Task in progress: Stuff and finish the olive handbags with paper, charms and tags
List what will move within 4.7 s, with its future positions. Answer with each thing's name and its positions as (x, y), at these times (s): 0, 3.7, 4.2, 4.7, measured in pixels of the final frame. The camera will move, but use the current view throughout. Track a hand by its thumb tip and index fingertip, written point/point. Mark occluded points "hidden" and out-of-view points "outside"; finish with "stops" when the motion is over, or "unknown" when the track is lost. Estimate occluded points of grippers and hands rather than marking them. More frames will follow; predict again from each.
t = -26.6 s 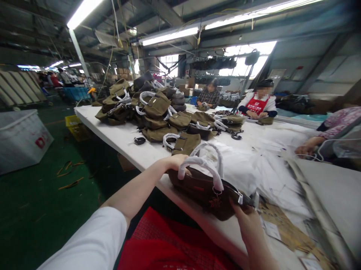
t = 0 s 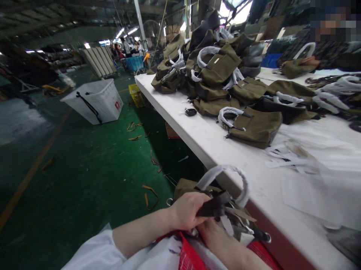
olive handbag with white-wrapped handles: (212, 208) (207, 196) (211, 196) (212, 199)
crumpled stuffing paper: (226, 223) (206, 187) (208, 188) hidden
left hand: (212, 214)/(211, 204) (202, 209)/(207, 201) (187, 206)/(200, 197) (196, 199)/(199, 194)
right hand: (199, 238)/(185, 219) (204, 189)/(201, 195) (205, 181)/(206, 181) unknown

